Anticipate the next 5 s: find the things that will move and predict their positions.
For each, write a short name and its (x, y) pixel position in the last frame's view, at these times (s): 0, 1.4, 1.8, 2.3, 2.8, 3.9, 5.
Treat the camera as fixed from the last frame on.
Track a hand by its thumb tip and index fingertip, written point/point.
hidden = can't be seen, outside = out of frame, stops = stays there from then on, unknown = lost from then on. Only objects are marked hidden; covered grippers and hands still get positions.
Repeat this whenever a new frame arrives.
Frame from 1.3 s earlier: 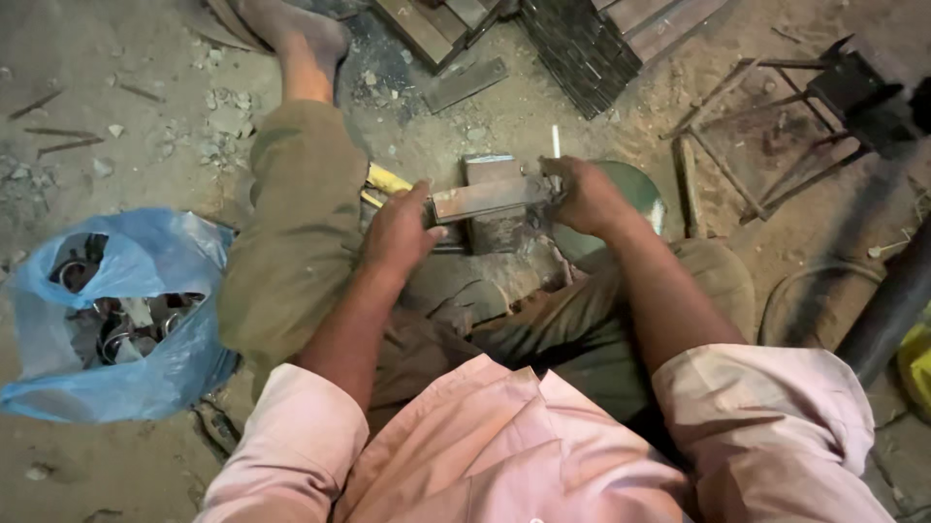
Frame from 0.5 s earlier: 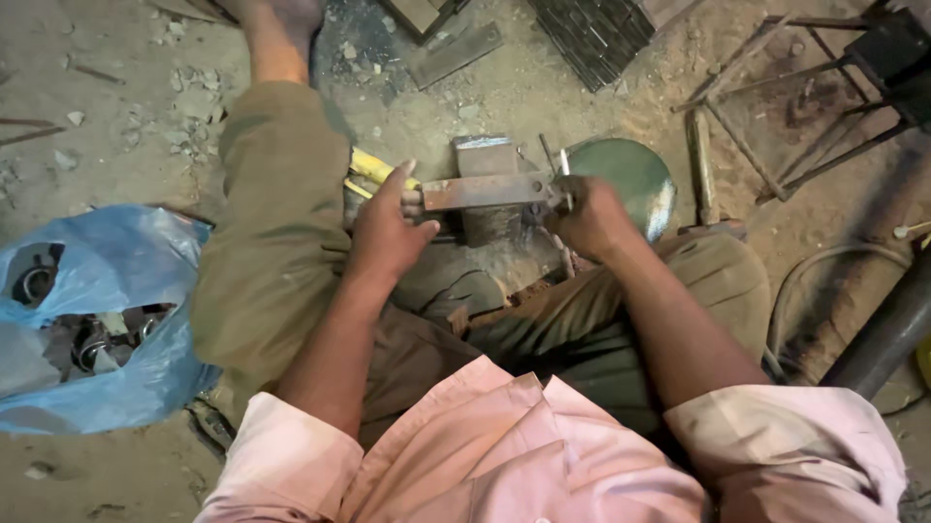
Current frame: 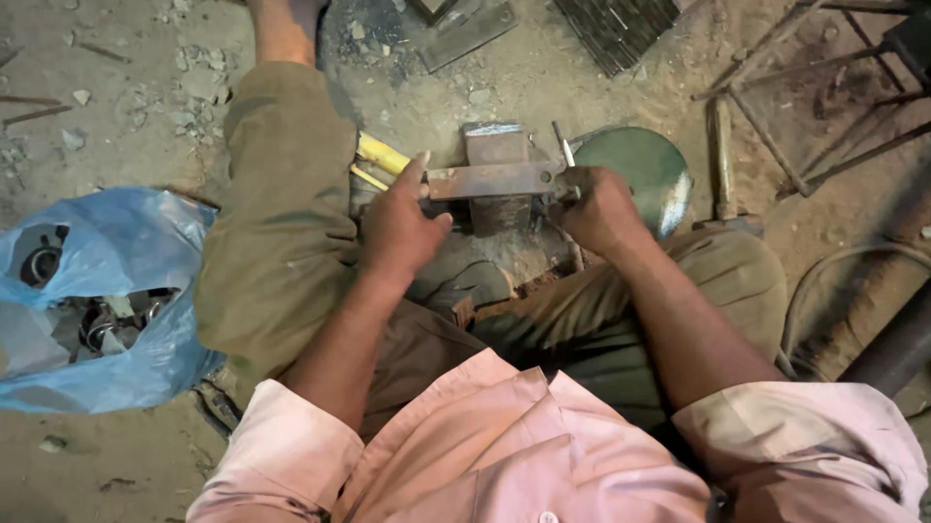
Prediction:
white chalk stick: (569, 157) (576, 156) (570, 156) (573, 160) (575, 135) (554, 125) (584, 178)
left hand: (448, 220)/(421, 152) (434, 214)/(414, 143) (436, 218)/(406, 149) (442, 223)/(412, 149) (430, 209)/(418, 149) (437, 204)/(436, 167) (526, 211)/(526, 187)
right hand: (552, 210)/(560, 186) (547, 212)/(551, 178) (544, 199)/(555, 174) (552, 209)/(549, 190) (550, 205)/(557, 160) (552, 195)/(553, 142) (577, 178)/(582, 176)

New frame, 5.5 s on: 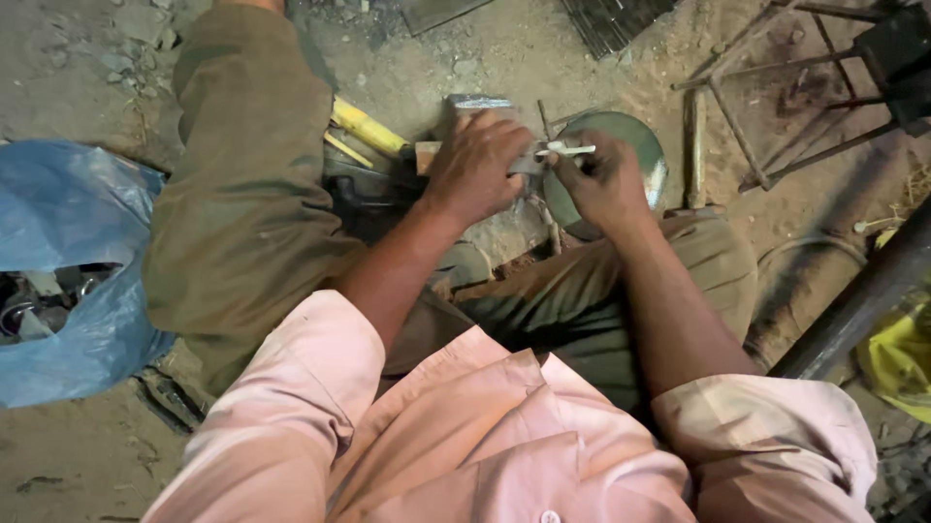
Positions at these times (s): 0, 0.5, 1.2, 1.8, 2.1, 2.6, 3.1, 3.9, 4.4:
flat steel bar with a hole: (487, 158) (486, 158) (488, 157) (487, 156) (485, 157) (489, 154) (491, 153) (342, 124) (352, 130)
white chalk stick: (566, 151) (567, 152) (569, 147) (552, 153) (553, 167) (575, 139) (556, 121) (521, 87) (481, 108)
left hand: (517, 178)/(523, 150) (517, 164)/(530, 135) (514, 169)/(531, 141) (519, 154)/(536, 140) (515, 159)/(539, 112) (518, 162)/(544, 107) (525, 147)/(548, 98) (352, 86)/(313, 21) (363, 127)/(336, 80)
right hand: (554, 161)/(563, 149) (556, 161)/(561, 148) (555, 155)/(557, 141) (548, 157)/(546, 146) (544, 168)/(542, 156) (564, 152)/(561, 143) (558, 159)/(550, 156) (518, 173)/(516, 105) (515, 162)/(496, 134)

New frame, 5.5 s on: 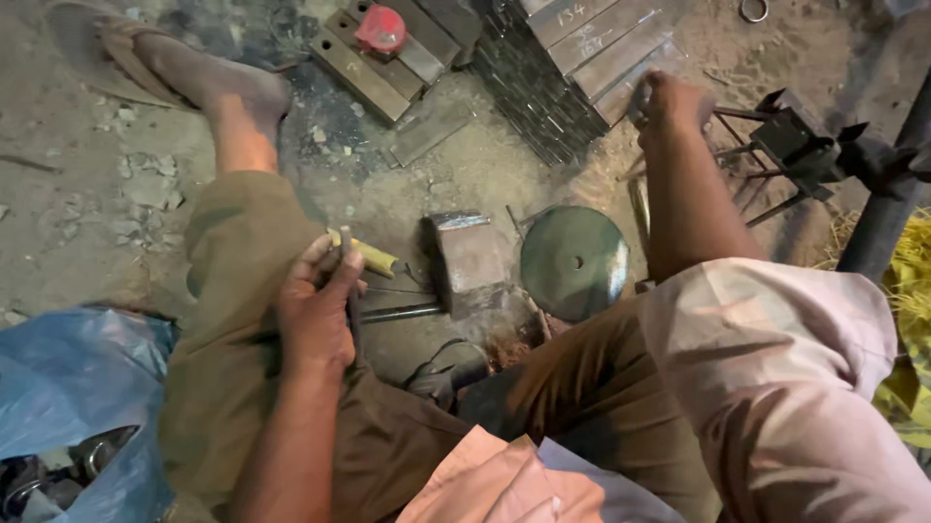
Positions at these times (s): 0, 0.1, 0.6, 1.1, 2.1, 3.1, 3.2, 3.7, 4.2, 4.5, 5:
flat steel bar with a hole: (351, 288) (353, 286) (351, 290) (352, 279) (468, 262) (471, 257) stops
white chalk stick: hidden hidden hidden (502, 190) (549, 212) (523, 218) (523, 217) (534, 231) (534, 232) (532, 230) (522, 209)
plain flat steel bar: (640, 81) (638, 83) (629, 81) (512, 239) (481, 278) (488, 279) (486, 276) hidden hidden hidden hidden
left hand: (355, 259)/(337, 236) (357, 259)/(337, 237) (356, 257)/(337, 235) (362, 255)/(343, 237) (501, 265)/(503, 245) (420, 278)/(421, 249) (418, 274)/(420, 247) (418, 290)/(398, 265) (423, 288)/(408, 265) (425, 291)/(415, 268) (410, 273)/(401, 250)
right hand: (658, 70)/(657, 80) (645, 71)/(647, 78) (646, 59)/(645, 69) (504, 241)/(511, 217) (536, 279)/(543, 228) (522, 274)/(513, 238) (522, 274)/(514, 236) (519, 283)/(526, 250) (518, 280)/(515, 268) (517, 280)/(515, 263) (526, 267)/(518, 223)

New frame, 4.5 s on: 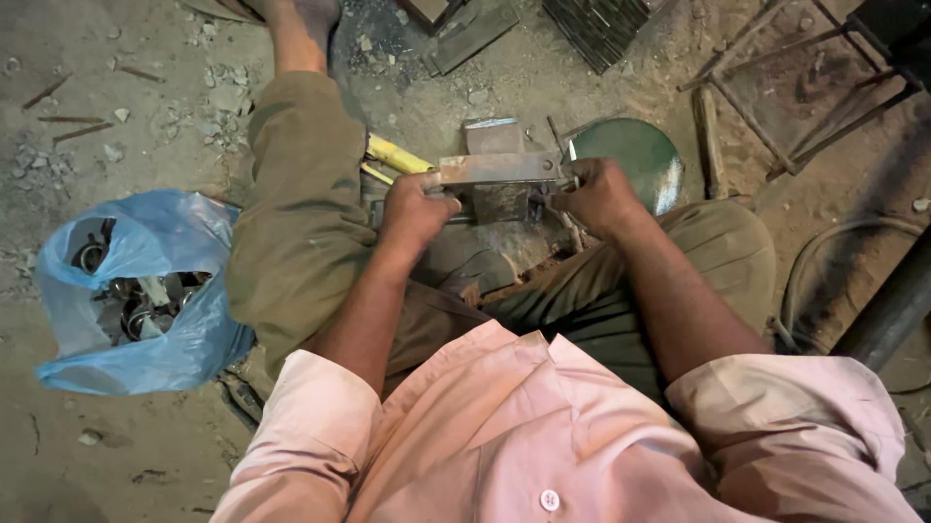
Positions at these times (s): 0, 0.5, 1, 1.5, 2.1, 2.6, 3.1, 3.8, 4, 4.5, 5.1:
white chalk stick: (572, 151) (559, 126) (556, 127) (558, 127) (574, 156) (567, 116) (558, 123) (556, 124) (559, 123) (579, 149) (577, 154)
left hand: (457, 204)/(451, 184) (444, 186)/(437, 163) (443, 185)/(436, 162) (443, 184)/(435, 165) (460, 212)/(438, 171) (452, 196)/(449, 151) (445, 183)/(436, 159) (466, 184)/(462, 153) (467, 179)/(463, 154) (498, 187)/(497, 145) (524, 186)/(524, 162)
right hand: (552, 203)/(553, 187) (561, 188)/(556, 142) (559, 190)/(554, 147) (560, 190)/(552, 147) (551, 206)/(548, 180) (556, 187)/(559, 135) (558, 186)/(556, 143) (559, 188)/(557, 143) (561, 188)/(559, 144) (556, 201)/(563, 176) (551, 202)/(556, 185)

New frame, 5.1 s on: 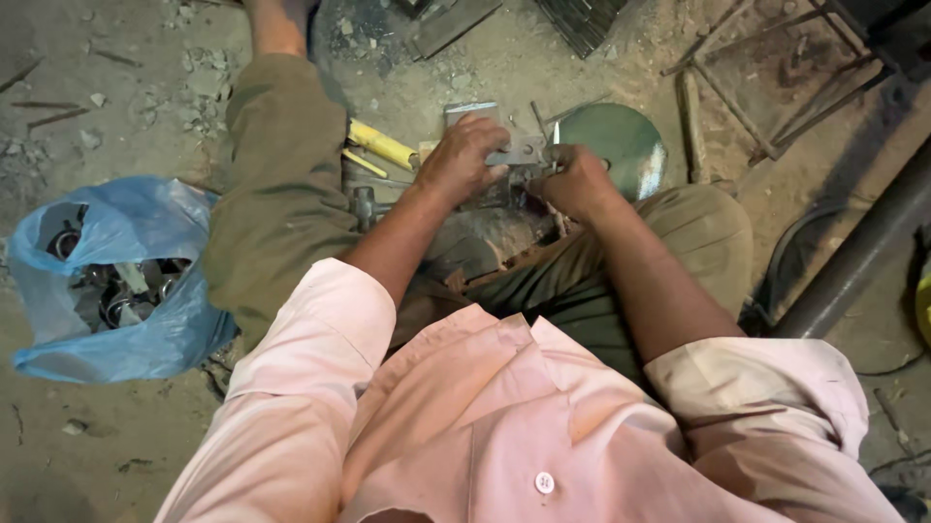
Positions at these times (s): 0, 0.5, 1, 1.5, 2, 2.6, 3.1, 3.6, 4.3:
flat steel bar with a hole: (487, 154) (477, 152) (472, 154) (472, 156) stops
white chalk stick: (556, 139) (566, 130) (542, 138) (545, 140) (535, 137) (531, 156) (547, 138) (526, 156) (621, 111)
left hand: (503, 172)/(502, 148) (500, 169)/(500, 141) (499, 171)/(502, 144) (500, 173)/(505, 138) (498, 174)/(505, 144) (498, 171)/(503, 148) (501, 174)/(502, 147) (497, 171)/(504, 146) (478, 169)/(502, 139)
right hand: (530, 188)/(535, 170) (560, 154)/(546, 130) (541, 129)/(545, 150) (532, 143)/(539, 154) (523, 147)/(531, 145) (533, 162)/(524, 149) (537, 149)/(544, 155) (526, 161)/(518, 150) (603, 115)/(595, 96)

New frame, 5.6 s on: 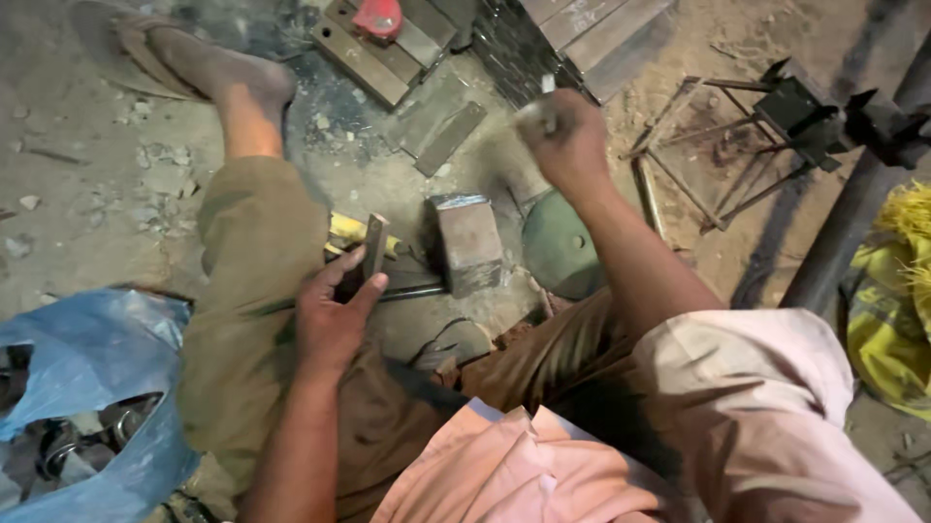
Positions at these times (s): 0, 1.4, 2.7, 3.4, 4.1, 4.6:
flat steel bar with a hole: (372, 259) (398, 261) (432, 266) (438, 278) (480, 257) (480, 257)
white chalk stick: (548, 87) hidden (525, 254) (508, 200) (572, 185) (589, 189)
plain flat steel bar: (633, 51) (598, 32) (478, 243) (476, 259) (479, 244) (479, 244)
left hand: (382, 279)/(369, 252) (410, 281)/(397, 254) (447, 273)/(438, 241) (446, 294)/(447, 253) (327, 378)/(281, 355) unknown
right hand: (519, 121)/(533, 114) (608, 40)/(626, 36) (512, 261)/(516, 259) (514, 243)/(502, 221) (541, 213)/(559, 193) (556, 201)/(561, 200)

